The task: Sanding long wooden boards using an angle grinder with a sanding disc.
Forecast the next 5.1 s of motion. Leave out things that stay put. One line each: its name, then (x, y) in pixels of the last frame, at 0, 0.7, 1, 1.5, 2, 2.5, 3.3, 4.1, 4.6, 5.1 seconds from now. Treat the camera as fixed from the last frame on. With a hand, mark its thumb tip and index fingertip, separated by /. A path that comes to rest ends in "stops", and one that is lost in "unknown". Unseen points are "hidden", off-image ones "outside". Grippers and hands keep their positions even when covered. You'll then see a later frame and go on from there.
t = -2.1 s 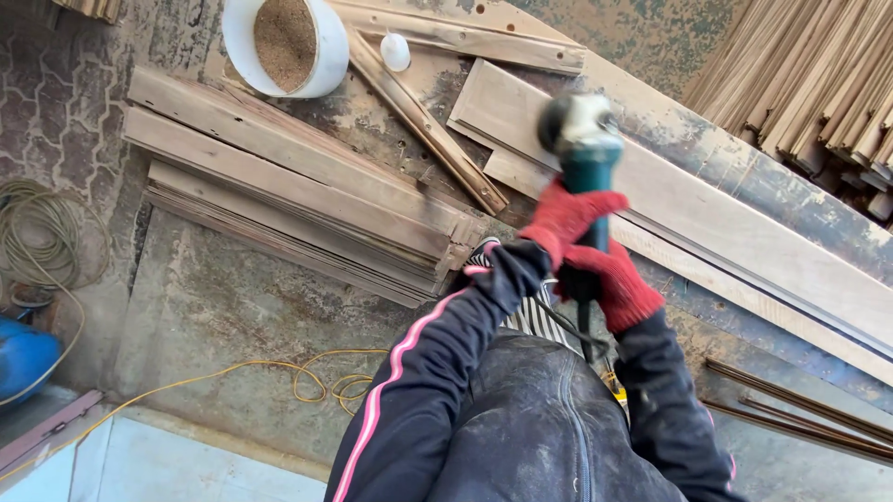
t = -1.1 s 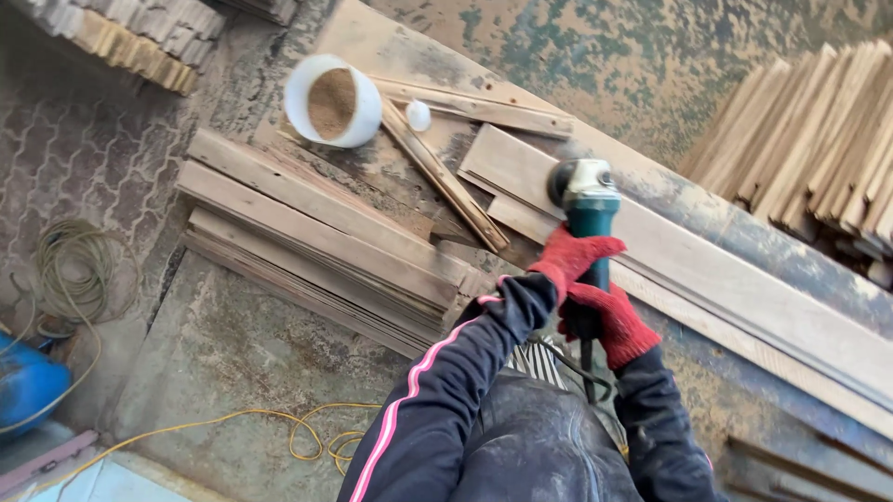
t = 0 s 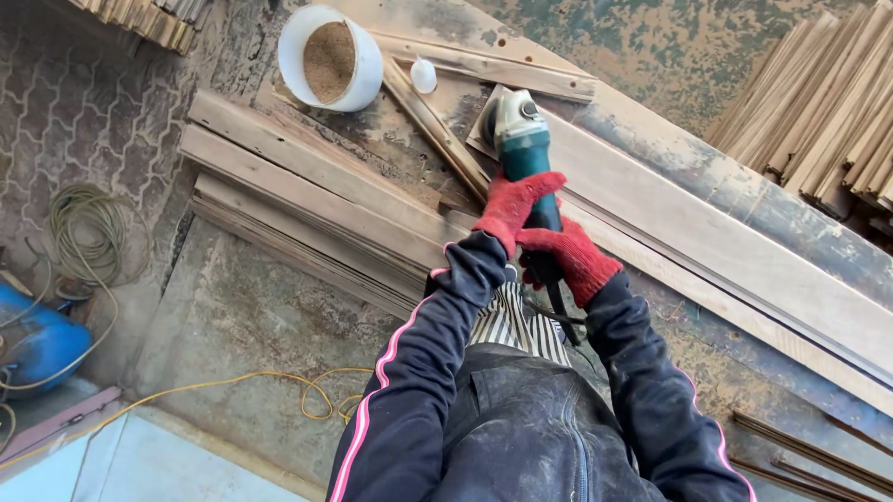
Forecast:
teal angle grinder with sanding disc: (527, 170) (515, 171) (568, 194) (673, 257) (520, 164) (681, 256) (552, 190) (780, 349) (630, 247) (511, 181)
left hand: (559, 176)/(534, 169) (544, 172)/(521, 165) (594, 204)/(571, 192) (700, 280)/(672, 250) (550, 172)/(524, 162) (712, 278)/(682, 252) (571, 198)/(554, 191) (812, 388)/(772, 346) (657, 258)/(628, 240) (542, 184)/(511, 175)
right hand: (515, 238)/(527, 237) (506, 236)/(519, 235) (551, 264)/(561, 260) (631, 315)/(636, 309) (512, 229)/(525, 224) (644, 310)/(644, 309) (543, 253)/(550, 250) (725, 390)/(723, 387) (611, 313)/(615, 307) (504, 248)/(516, 246)

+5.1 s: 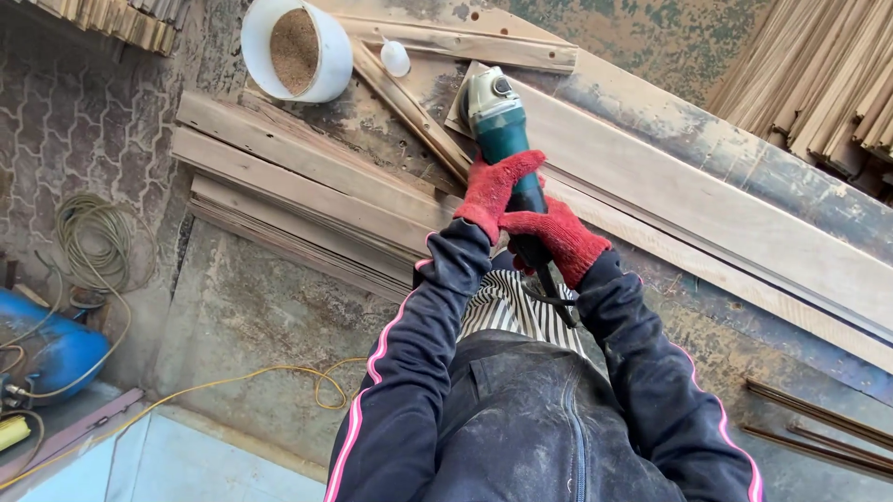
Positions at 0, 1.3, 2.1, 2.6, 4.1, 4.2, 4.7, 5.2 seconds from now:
teal angle grinder with sanding disc: (507, 151) (741, 288) (592, 208) (772, 314) (638, 254) (668, 264) (682, 253) (555, 160)
left hand: (539, 153)/(508, 146) (778, 324)/(740, 286) (622, 220)/(595, 204) (798, 346)/(757, 306) (671, 270)/(640, 251) (704, 291)/(672, 264) (711, 274)/(678, 247) (586, 165)/(555, 158)
right hand: (500, 219)/(513, 218) (689, 344)/(691, 337) (574, 276)/(583, 273) (714, 356)/(712, 353) (621, 321)/(629, 314) (638, 331)/(646, 325) (648, 314)/(651, 311) (555, 229)/(562, 223)

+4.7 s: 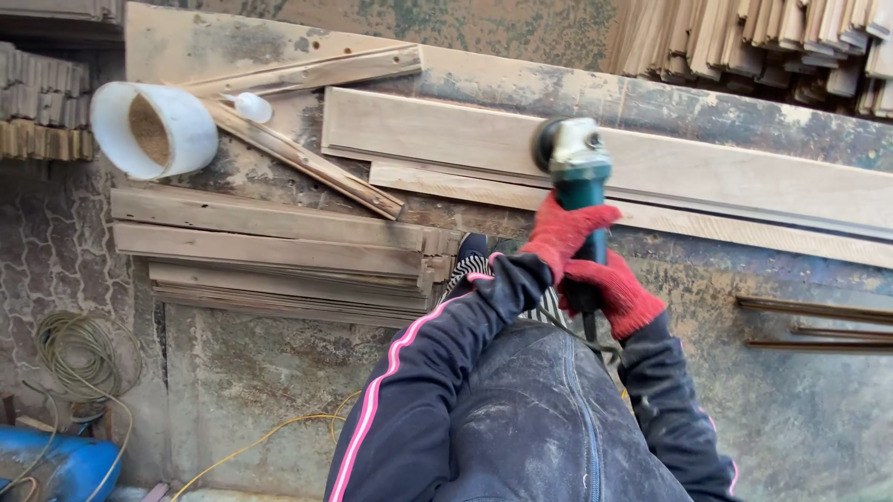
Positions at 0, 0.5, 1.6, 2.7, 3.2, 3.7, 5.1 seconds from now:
teal angle grinder with sanding disc: (580, 201) (433, 148) (513, 154) (435, 150) (578, 188) (444, 161) (419, 160)
left hand: (613, 213)/(583, 195) (470, 143)/(448, 144) (544, 157)/(518, 150) (472, 147)/(450, 144) (613, 196)/(584, 181) (480, 159)/(457, 154) (452, 154)/(430, 151)
right hand: (561, 269)/(568, 265) (437, 216)/(451, 208) (507, 229)/(518, 224) (442, 222)/(455, 215) (565, 258)/(573, 256) (449, 234)/(463, 229) (425, 231)/(440, 223)

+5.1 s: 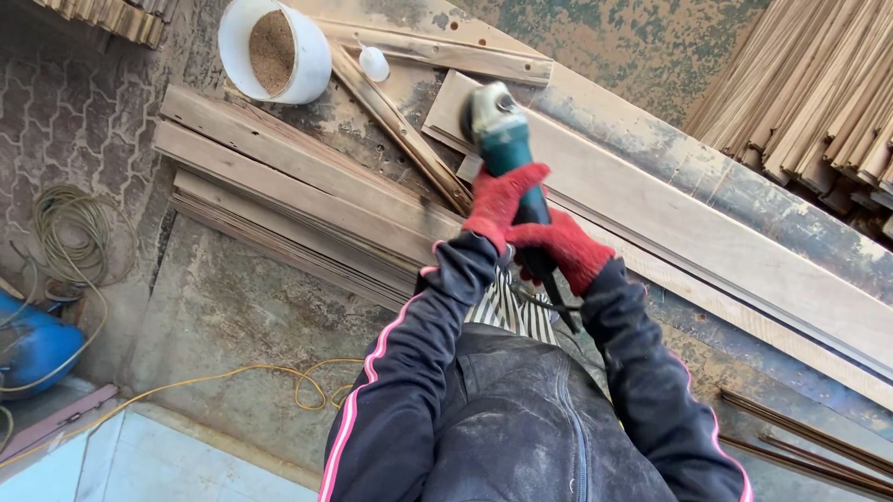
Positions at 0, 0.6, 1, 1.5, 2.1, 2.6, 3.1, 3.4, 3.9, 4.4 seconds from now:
teal angle grinder with sanding disc: (511, 165) (639, 236) (536, 151) (590, 185) (713, 282) (513, 153) (572, 196) (721, 322) (610, 224) (532, 182)
left hand: (539, 169)/(513, 158) (673, 253)/(643, 225) (565, 157)/(538, 147) (622, 198)/(592, 181) (754, 308)/(717, 272) (546, 162)/(515, 147) (601, 214)/(579, 195) (760, 356)/(720, 313) (634, 242)/(612, 216) (556, 192)/(534, 180)
right hand: (504, 236)/(515, 232) (611, 301)/(614, 303) (525, 223)/(534, 222) (567, 252)/(576, 255) (666, 333)/(661, 333) (498, 222)/(509, 222) (549, 266)/(559, 266) (664, 358)/(658, 360) (578, 289)/(577, 291) (520, 250)/(529, 245)

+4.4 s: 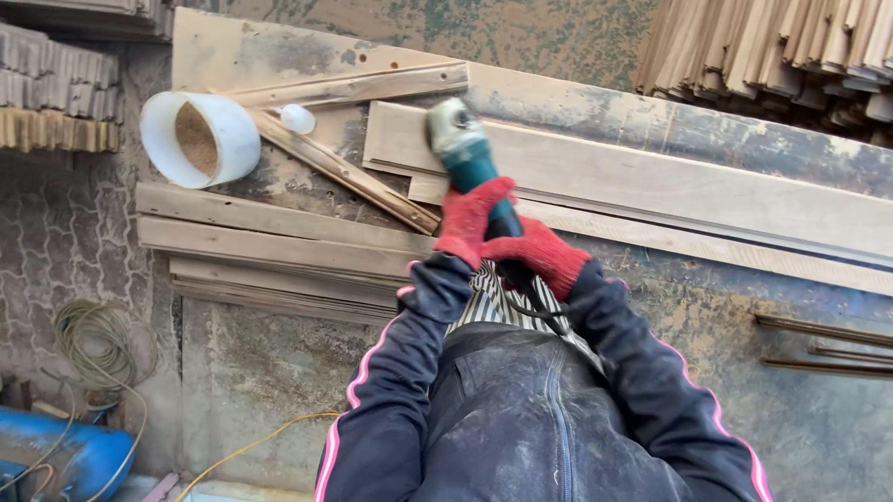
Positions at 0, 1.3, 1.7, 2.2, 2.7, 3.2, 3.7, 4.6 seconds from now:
teal angle grinder with sanding disc: (476, 180) (670, 238) (583, 214) (718, 257) (562, 218) (399, 177) (628, 217) (544, 192)
left hand: (505, 179)/(483, 173) (714, 263)/(670, 231) (617, 222)/(584, 206) (758, 287)/(712, 252) (596, 226)/(563, 209) (435, 163)/(411, 161) (666, 232)/(630, 207) (570, 187)/(547, 177)
right hand: (480, 252)/(491, 242) (636, 300)/(636, 304) (584, 287)/(591, 284) (682, 313)/(671, 322) (559, 292)/(564, 290) (410, 253)/(427, 242) (605, 285)/(606, 284) (528, 263)/(536, 242)

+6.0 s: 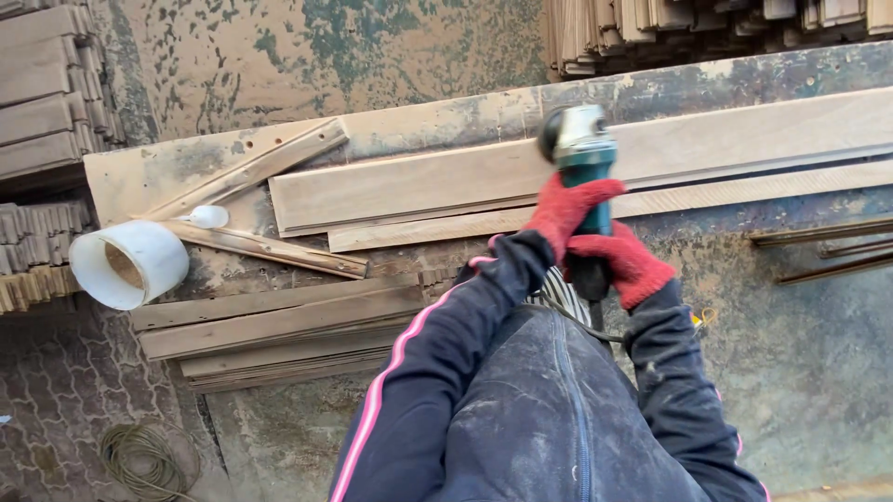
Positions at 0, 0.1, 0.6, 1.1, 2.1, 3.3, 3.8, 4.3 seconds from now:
teal angle grinder with sanding disc: (586, 183) (538, 181) (608, 188) (499, 206) (520, 217) (510, 215) (432, 210) (270, 227)
left hand: (615, 185)/(592, 169) (565, 179)/(544, 170) (638, 194)/(614, 176) (536, 202)/(512, 199) (554, 224)/(532, 206) (546, 216)/(527, 196) (468, 201)/(453, 193) (290, 203)/(292, 207)
right hand: (564, 247)/(570, 233) (538, 250)/(543, 233) (583, 250)/(591, 238) (506, 270)/(514, 252) (501, 279)/(514, 266) (492, 278)/(503, 267) (408, 285)/(424, 265) (271, 294)/(298, 268)

